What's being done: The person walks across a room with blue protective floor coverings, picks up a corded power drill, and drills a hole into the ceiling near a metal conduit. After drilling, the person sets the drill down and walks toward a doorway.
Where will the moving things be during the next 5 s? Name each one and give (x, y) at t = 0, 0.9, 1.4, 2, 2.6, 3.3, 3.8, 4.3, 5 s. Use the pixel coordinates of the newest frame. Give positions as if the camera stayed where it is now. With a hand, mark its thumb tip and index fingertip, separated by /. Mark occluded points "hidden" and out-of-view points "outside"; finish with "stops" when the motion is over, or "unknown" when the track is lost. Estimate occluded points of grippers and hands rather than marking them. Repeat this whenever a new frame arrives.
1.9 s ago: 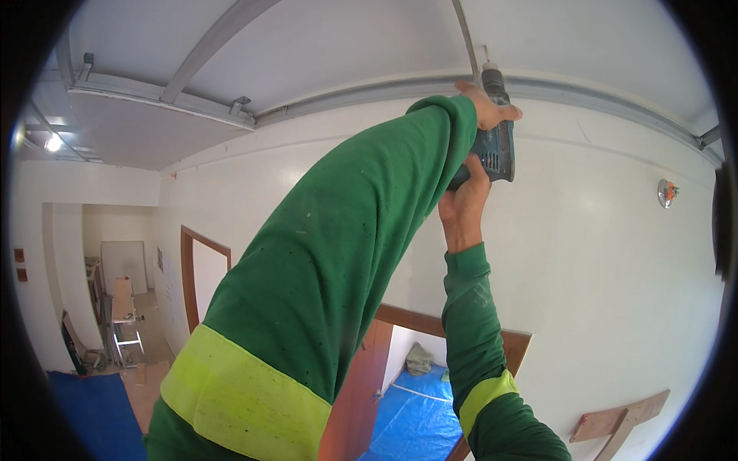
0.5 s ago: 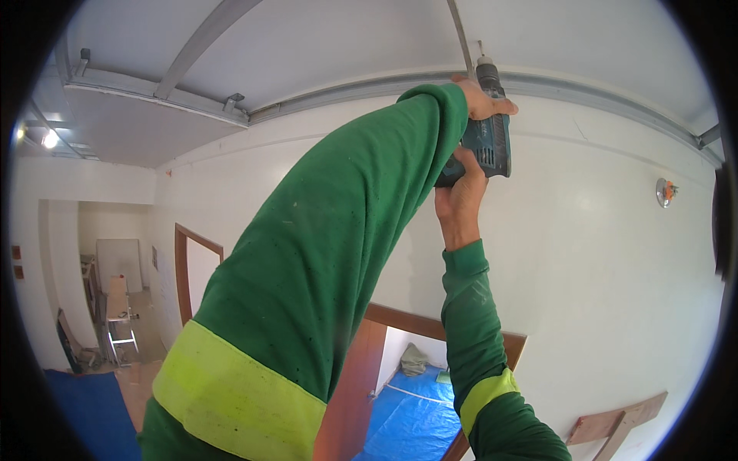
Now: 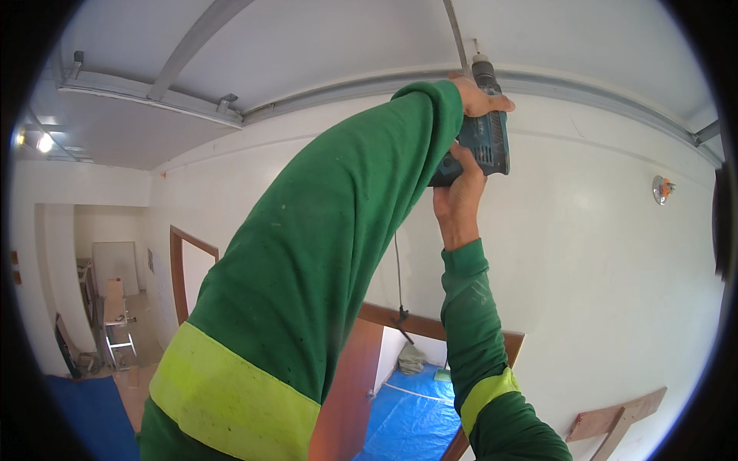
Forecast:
teal-grey corded power drill: (488, 127) (488, 122) (483, 123) (481, 120) (484, 117) (486, 114) stops
left hand: (509, 109)/(472, 106) (517, 129)/(451, 99) (512, 130)/(450, 128) (501, 149)/(441, 102) (503, 147)/(439, 96) (505, 143)/(442, 96) (509, 143)/(444, 98) (510, 143)/(445, 99) (509, 140)/(448, 103)
right hand: (455, 144)/(454, 141) (460, 143)/(465, 134) (473, 143)/(466, 135) (460, 146)/(453, 136) (463, 143)/(455, 134) (469, 139)/(463, 128) (472, 139)/(465, 127) (472, 137)/(465, 127) (464, 138)/(465, 130)

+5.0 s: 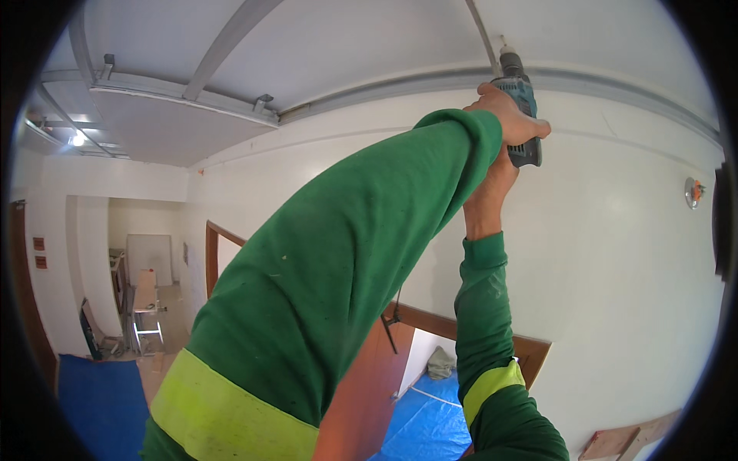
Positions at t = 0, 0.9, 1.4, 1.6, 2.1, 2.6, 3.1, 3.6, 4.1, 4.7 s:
teal-grey corded power drill: (519, 107) (522, 102) (521, 103) (524, 104) (523, 103) (521, 106) (525, 185) (360, 406) outside outside
left hand: (539, 134)/(478, 98) (541, 132)/(481, 97) (541, 129)/(482, 96) (544, 131)/(488, 98) (541, 130)/(481, 97) (541, 136)/(478, 91) (539, 213)/(471, 165) (349, 400)/(369, 400) outside outside
right hand: (494, 132)/(495, 124) (495, 127)/(497, 119) (494, 129)/(497, 120) (506, 127)/(497, 120) (505, 128)/(495, 121) (504, 135)/(491, 128) (498, 235)/(484, 219) (401, 440)/(395, 425) outside outside

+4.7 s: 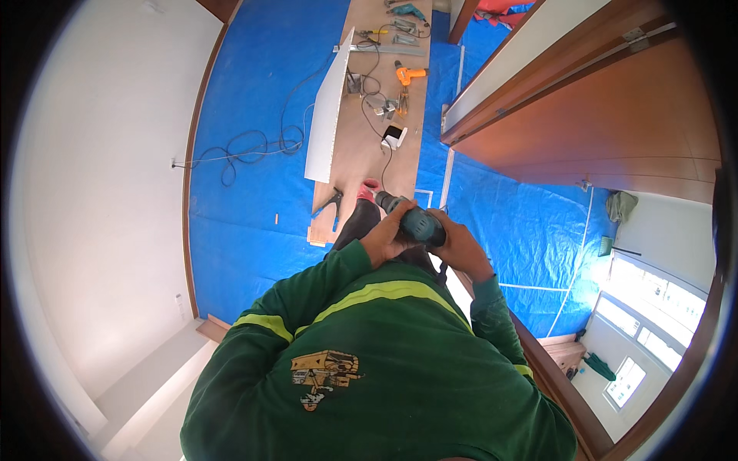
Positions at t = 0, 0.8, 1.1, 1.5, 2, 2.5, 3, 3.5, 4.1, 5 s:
teal-grey corded power drill: (415, 221) (369, 176) (369, 161) (385, 169) (377, 164) (376, 157) stops
left hand: (413, 201)/(417, 209) (381, 188)/(376, 180) (373, 167)/(366, 167) (387, 172)/(377, 187) (367, 161)/(362, 178) (367, 164)/(365, 176) (353, 224)/(351, 223) (343, 232)/(340, 235) (329, 228)/(328, 230) (345, 236)/(340, 236)
right hand: (426, 246)/(427, 211) (432, 238)/(449, 215) (407, 248)/(427, 234) (405, 242)/(425, 231) (413, 242)/(435, 229) (411, 241)/(432, 227) (398, 241)/(419, 231) (409, 250)/(421, 246) (413, 252)/(422, 251) (420, 255)/(426, 254)

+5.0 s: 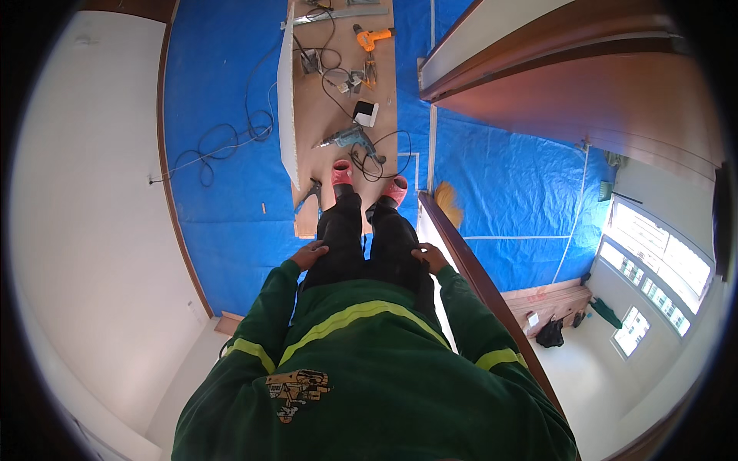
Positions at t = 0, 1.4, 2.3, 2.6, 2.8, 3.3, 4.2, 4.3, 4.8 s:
small cardboard box of fasteners: (309, 61) (309, 61) (315, 60) (310, 85) (312, 107) stops
left hand: (329, 247)/(325, 242) (332, 134)/(318, 130) (313, 81)/(313, 73) (311, 104)/(309, 102) (316, 124)/(314, 123) (302, 120)/(298, 119) (310, 122)/(305, 121) (308, 122)/(302, 119) (311, 121)/(308, 119)
right hand: (410, 253)/(417, 246) (354, 206)/(359, 200) (349, 180)/(355, 171) (341, 184)/(346, 178) (338, 192)/(344, 187) (337, 200)/(343, 197) stops

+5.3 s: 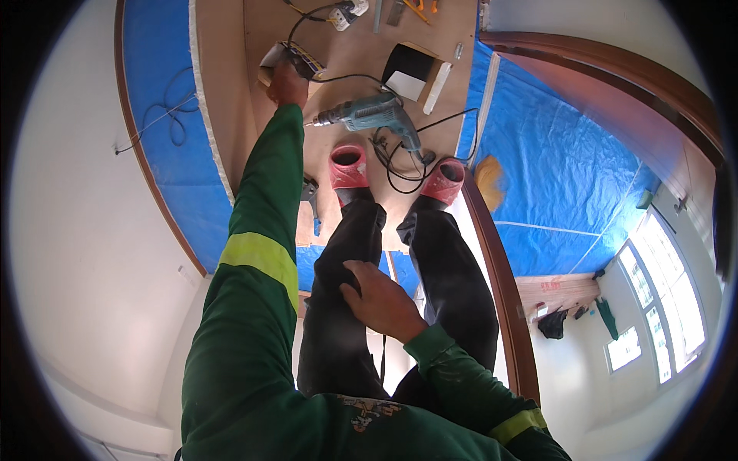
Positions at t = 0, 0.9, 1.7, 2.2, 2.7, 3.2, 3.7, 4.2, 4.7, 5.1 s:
small pale wall anchor: hidden (383, 291) (367, 399) (413, 419) outside hidden hidden hidden hidden hidden
small metal screws: hidden (368, 302) (352, 397) (310, 443) (238, 360) (187, 344) (108, 428) hidden hidden hidden
left hand: (303, 68)/(292, 61) (374, 300)/(382, 288) (360, 408)/(379, 383) (301, 446)/(319, 438) (224, 352)/(233, 348) (163, 326)/(174, 330) unknown
right hand: (344, 287)/(350, 263) (386, 323)/(394, 294) (372, 422)/(375, 397) (421, 429)/(423, 414) outside unknown

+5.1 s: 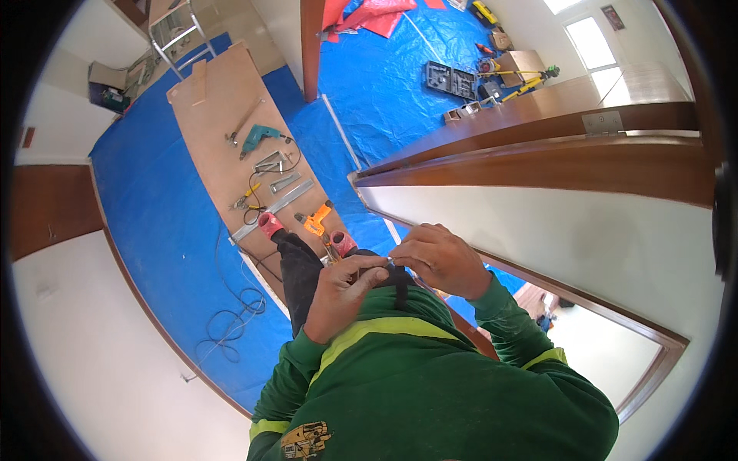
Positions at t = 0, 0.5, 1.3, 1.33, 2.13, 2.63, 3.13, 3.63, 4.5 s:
small pale wall anchor: (389, 262) (282, 253) hidden hidden hidden hidden hidden hidden hidden
small metal screws: (376, 271) (277, 256) (224, 311) (225, 319) (194, 293) (91, 172) hidden hidden hidden
left hand: (386, 277)/(385, 261) (292, 262)/(293, 260) (224, 301)/(230, 301) (224, 308)/(229, 308) (188, 282)/(192, 278) (89, 161)/(92, 160) (127, 148)/(130, 149) (138, 149)/(142, 152) outside
right hand: (399, 267)/(397, 259) (309, 261)/(301, 248) (536, 158)/(550, 158) (536, 158)/(550, 158) (537, 136)/(554, 145) (390, 159)/(402, 166) (413, 132)/(429, 144) (301, 193)/(312, 202) (225, 103)/(230, 116)

